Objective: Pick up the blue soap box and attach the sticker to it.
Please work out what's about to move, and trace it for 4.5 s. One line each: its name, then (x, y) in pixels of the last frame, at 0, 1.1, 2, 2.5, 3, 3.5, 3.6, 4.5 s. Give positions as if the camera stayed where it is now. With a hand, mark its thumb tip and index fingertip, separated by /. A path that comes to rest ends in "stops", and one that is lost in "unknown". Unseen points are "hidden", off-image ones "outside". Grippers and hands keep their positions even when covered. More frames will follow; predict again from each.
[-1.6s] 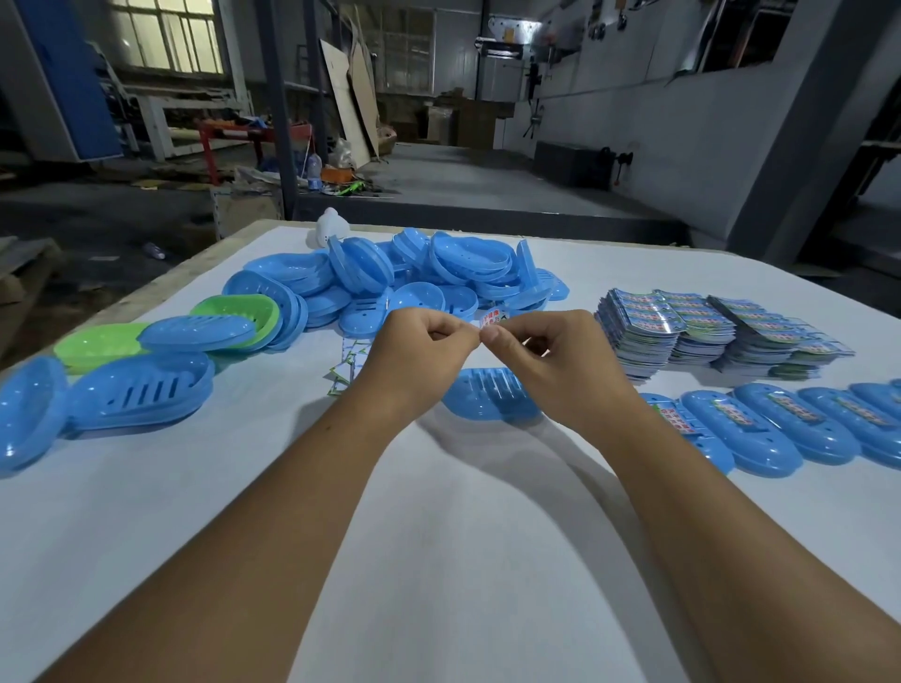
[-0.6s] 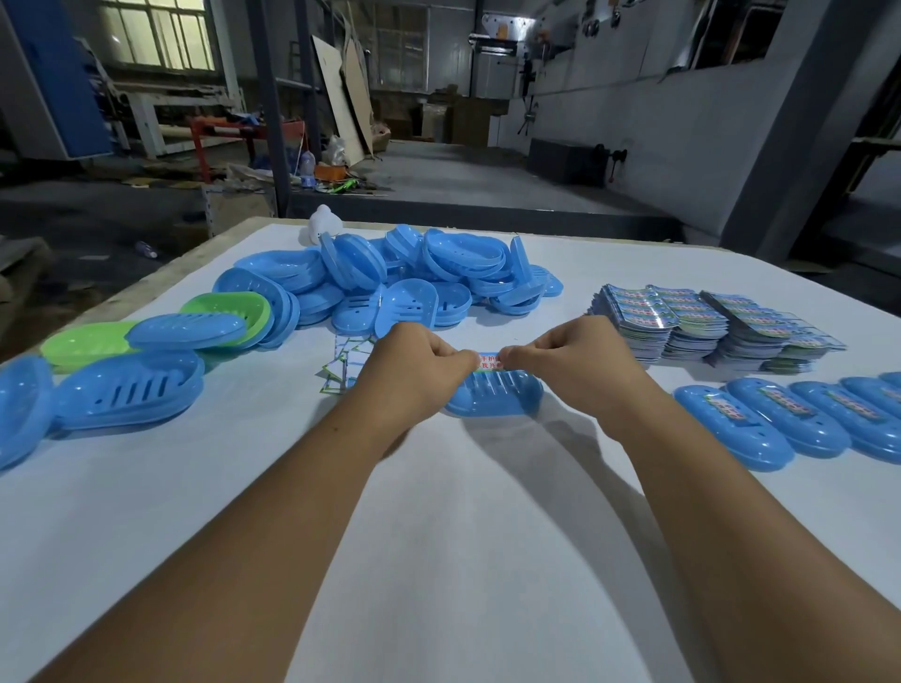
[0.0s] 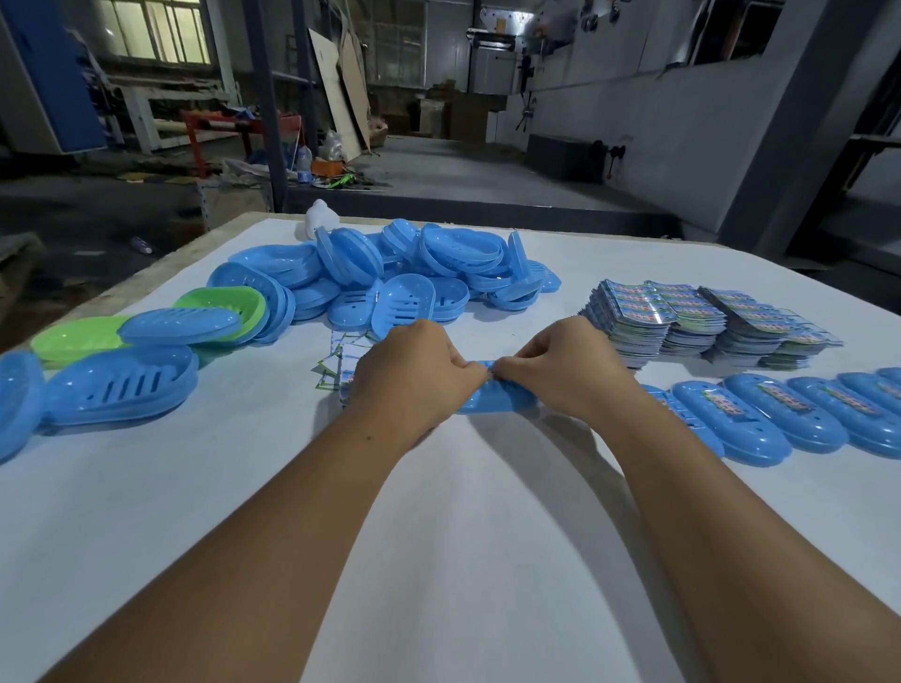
blue soap box: (493, 391) (580, 433) (649, 425) (689, 421) stops
blue soap box: (403, 303) (403, 303) (406, 304) (447, 295) (475, 336) (493, 376) stops
sticker sheet: hidden hidden hidden hidden hidden (382, 371) (382, 371) (441, 323)
left hand: (478, 365)/(450, 382) (444, 319)/(424, 346) (408, 336)/(399, 333) (419, 286)/(418, 299) (420, 318)/(430, 331) (358, 349)/(351, 330) (365, 354)/(339, 335) (438, 321)/(434, 321)
right hand: (497, 365)/(515, 385) (524, 412)/(587, 409) (543, 373)/(532, 361) (508, 342)/(508, 308) (467, 362)/(472, 303) (484, 396)/(492, 348) (480, 398)/(492, 346) (475, 332)/(488, 302)

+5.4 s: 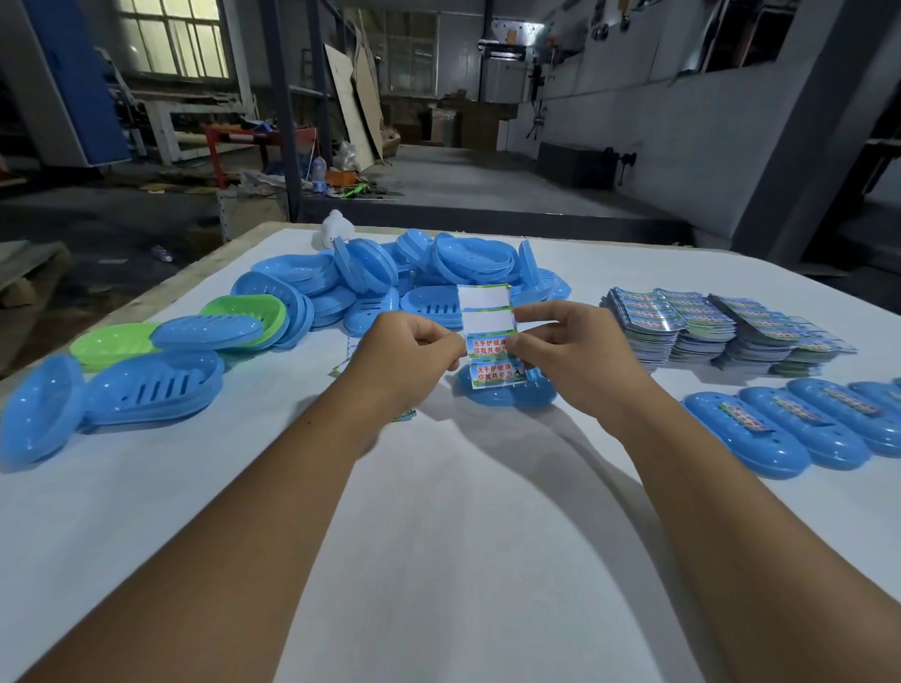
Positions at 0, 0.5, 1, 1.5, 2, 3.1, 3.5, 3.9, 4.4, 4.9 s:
blue soap box: (510, 386) (510, 386) (510, 386) (510, 386) (510, 386) (510, 386) (510, 386) (514, 389) (512, 387) (527, 402)
sticker sheet: (491, 335) (492, 338) (477, 334) (450, 342) (396, 368) hidden hidden (387, 366) stops
small colorful sticker: (490, 346) (489, 348) (501, 340) hidden hidden (497, 341) (512, 341) (510, 367) (522, 376) (535, 385)
small colorful sticker: (497, 373) (491, 370) (484, 367) (453, 374) hidden hidden hidden hidden hidden hidden
left hand: (460, 340)/(464, 363) (474, 340)/(475, 358) (449, 341)/(446, 359) (417, 339)/(406, 361) (372, 356)/(348, 350) (494, 321)/(492, 337) (503, 329)/(494, 352) (499, 363)/(481, 384) (505, 358)/(478, 352) (465, 309)/(459, 325)
right hand: (507, 337)/(511, 317) (483, 340)/(488, 364) (520, 337)/(516, 361) (534, 348)/(548, 372) (540, 345)/(549, 367) (507, 331)/(514, 357) (522, 326)/(541, 358) (515, 360)/(541, 386) (514, 359)/(545, 356) (496, 394)/(494, 351)

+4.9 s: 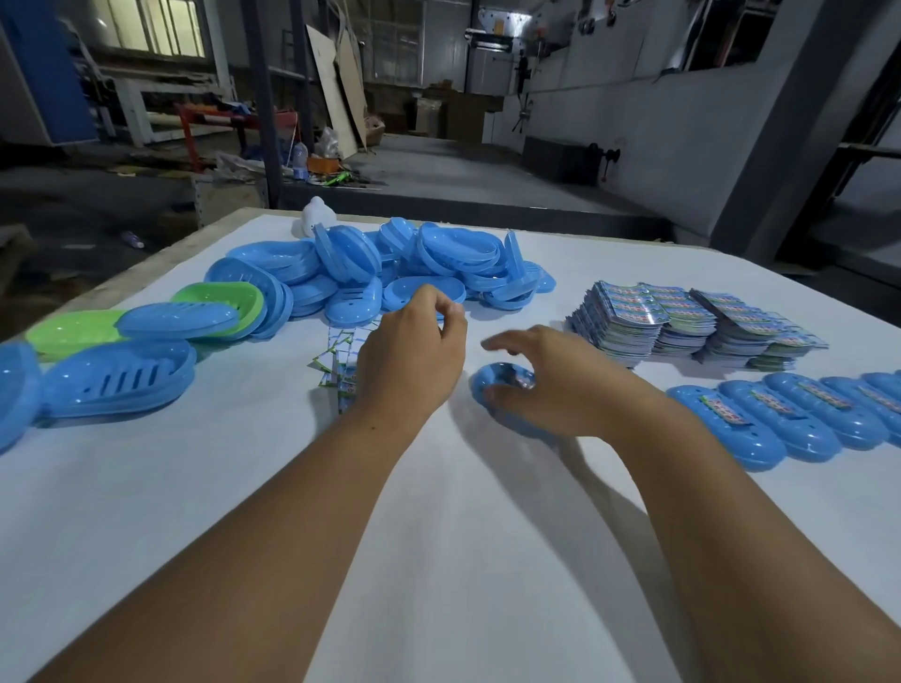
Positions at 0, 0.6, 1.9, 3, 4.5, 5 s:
blue soap box: (512, 394) (665, 444) hidden (683, 427) stops
blue soap box: (118, 376) (118, 376) (149, 353) (439, 324) (482, 378) (482, 378)
sticker sheet: (369, 357) (369, 357) (369, 357) hidden (436, 284) (463, 299)
small colorful sticker: (521, 377) hidden hidden (670, 414) stops
small colorful sticker: hidden hidden hidden hidden (436, 324) (460, 338)
left hand: (450, 299)/(443, 316) (448, 303)/(440, 318) (231, 352)/(157, 308) (399, 281)/(437, 298) (431, 322)/(421, 349) (434, 328)/(437, 345)
right hand: (480, 387)/(479, 342) (614, 406)/(597, 373) (472, 367)/(475, 352) (432, 347)/(436, 298) (471, 322)/(476, 303) (482, 331)/(478, 314)

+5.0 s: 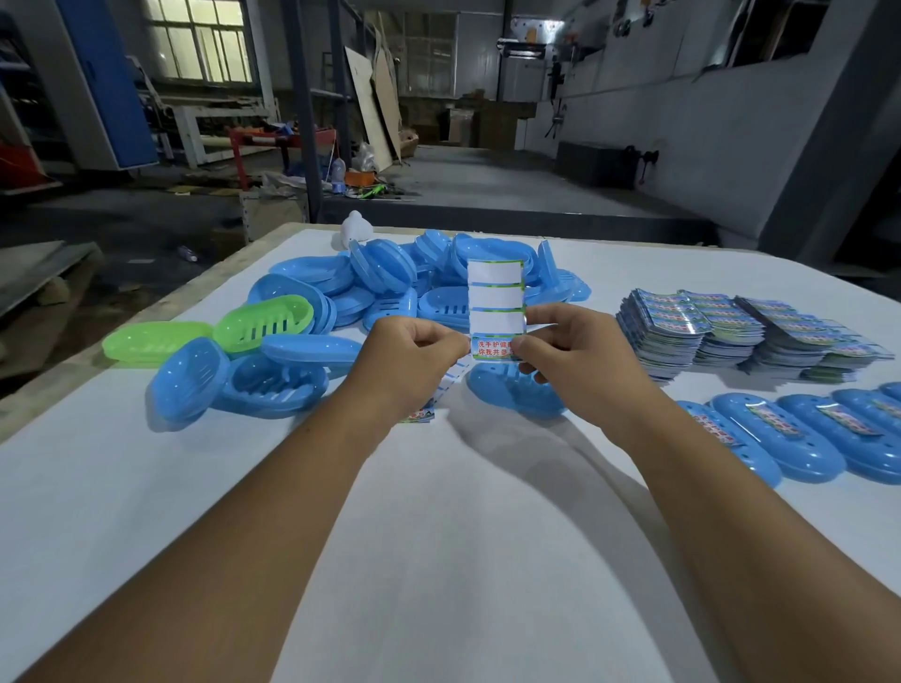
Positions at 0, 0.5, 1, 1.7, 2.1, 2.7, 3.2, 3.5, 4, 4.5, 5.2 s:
blue soap box: (515, 387) (515, 387) (515, 387) (515, 387) (515, 387) (515, 387) (515, 387) (515, 387) (515, 387) (527, 392) (532, 394)
sticker sheet: (497, 310) (492, 314) (490, 321) (440, 334) (419, 370) hidden hidden hidden hidden hidden hidden
small colorful sticker: (494, 348) (492, 349) (491, 356) hidden hidden hidden (503, 336) (508, 340) (511, 342) (520, 367) hidden
left hand: (468, 338)/(471, 355) (473, 337)/(476, 355) (484, 347)/(485, 362) (413, 344)/(391, 367) (388, 361)/(369, 353) (500, 345)/(506, 357) (487, 320)/(492, 340) (491, 327)/(492, 350) (494, 332)/(481, 358) (516, 357)/(482, 373) (511, 356)/(487, 351)
right hand: (516, 341)/(511, 324) (509, 338)/(523, 319) (497, 349)/(494, 369) (538, 344)/(533, 371) (529, 347)/(534, 369) (515, 347)/(525, 368) (515, 330)/(520, 358) (530, 331)/(530, 352) (532, 332)/(531, 355) (524, 363)/(567, 392) (531, 367)/(568, 390)

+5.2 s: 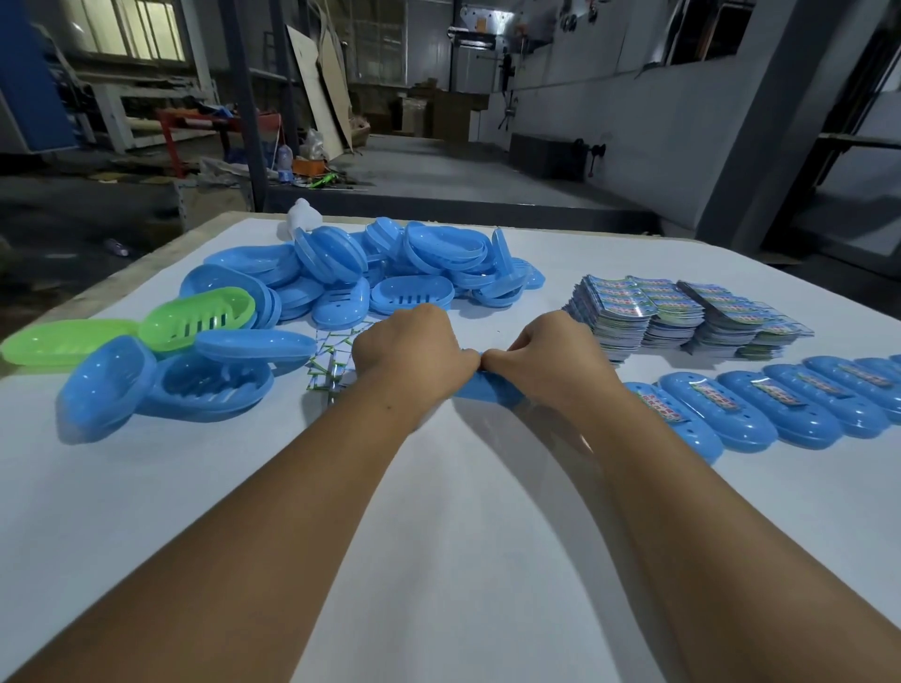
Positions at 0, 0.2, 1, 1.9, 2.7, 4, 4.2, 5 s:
blue soap box: (487, 383) (486, 381) (573, 433) hidden hidden hidden hidden hidden
blue soap box: (255, 345) (255, 345) (255, 345) (255, 345) (349, 293) (461, 379) (460, 379) (470, 400)
sticker sheet: hidden hidden hidden hidden (372, 359) (372, 359) (387, 338) hidden
sticker sheet: hidden hidden hidden hidden (350, 401) (359, 403) (359, 393) (449, 348)
left hand: (466, 345)/(442, 341) (472, 345)/(429, 344) (421, 309)/(402, 335) (380, 307)/(367, 320) (368, 296)/(358, 290) (366, 387)/(340, 339) (358, 373)/(344, 369) (429, 336)/(431, 340)
right hand: (486, 356)/(523, 378) (479, 354)/(535, 374) (521, 418)/(546, 393) (516, 384)/(497, 378) (458, 359)/(459, 324) (454, 388)/(463, 351) (454, 386)/(465, 353) (465, 326)/(468, 317)

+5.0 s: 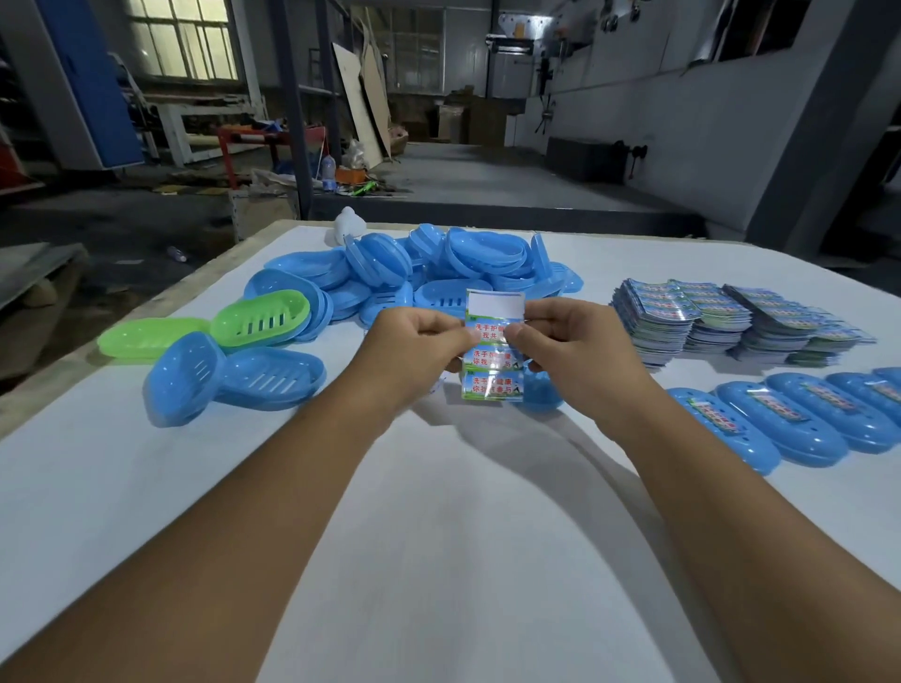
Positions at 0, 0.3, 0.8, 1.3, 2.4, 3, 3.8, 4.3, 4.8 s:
blue soap box: (535, 389) (535, 389) (535, 389) (535, 389) (535, 389) (535, 389) (532, 391) (523, 390) (521, 376)
sticker sheet: (493, 346) (497, 350) (489, 361) (434, 349) hidden hidden hidden hidden hidden
small colorful sticker: (491, 331) (492, 335) (489, 338) (519, 336) (502, 340) (513, 341) (518, 366) stops
left hand: (473, 336)/(474, 339) (460, 331)/(466, 355) (481, 338)/(483, 354) (404, 321)/(397, 341) (496, 336)/(499, 351) (500, 324)/(490, 350) (518, 350)/(491, 364) (514, 348)/(479, 346) (483, 301)/(467, 328)
right hand: (507, 327)/(511, 318) (506, 328)/(512, 322) (486, 328)/(488, 350) (516, 327)/(515, 348) (501, 324)/(502, 354) (527, 334)/(536, 362) (524, 357)/(550, 386) (519, 356)/(555, 381) (489, 380)/(490, 327)

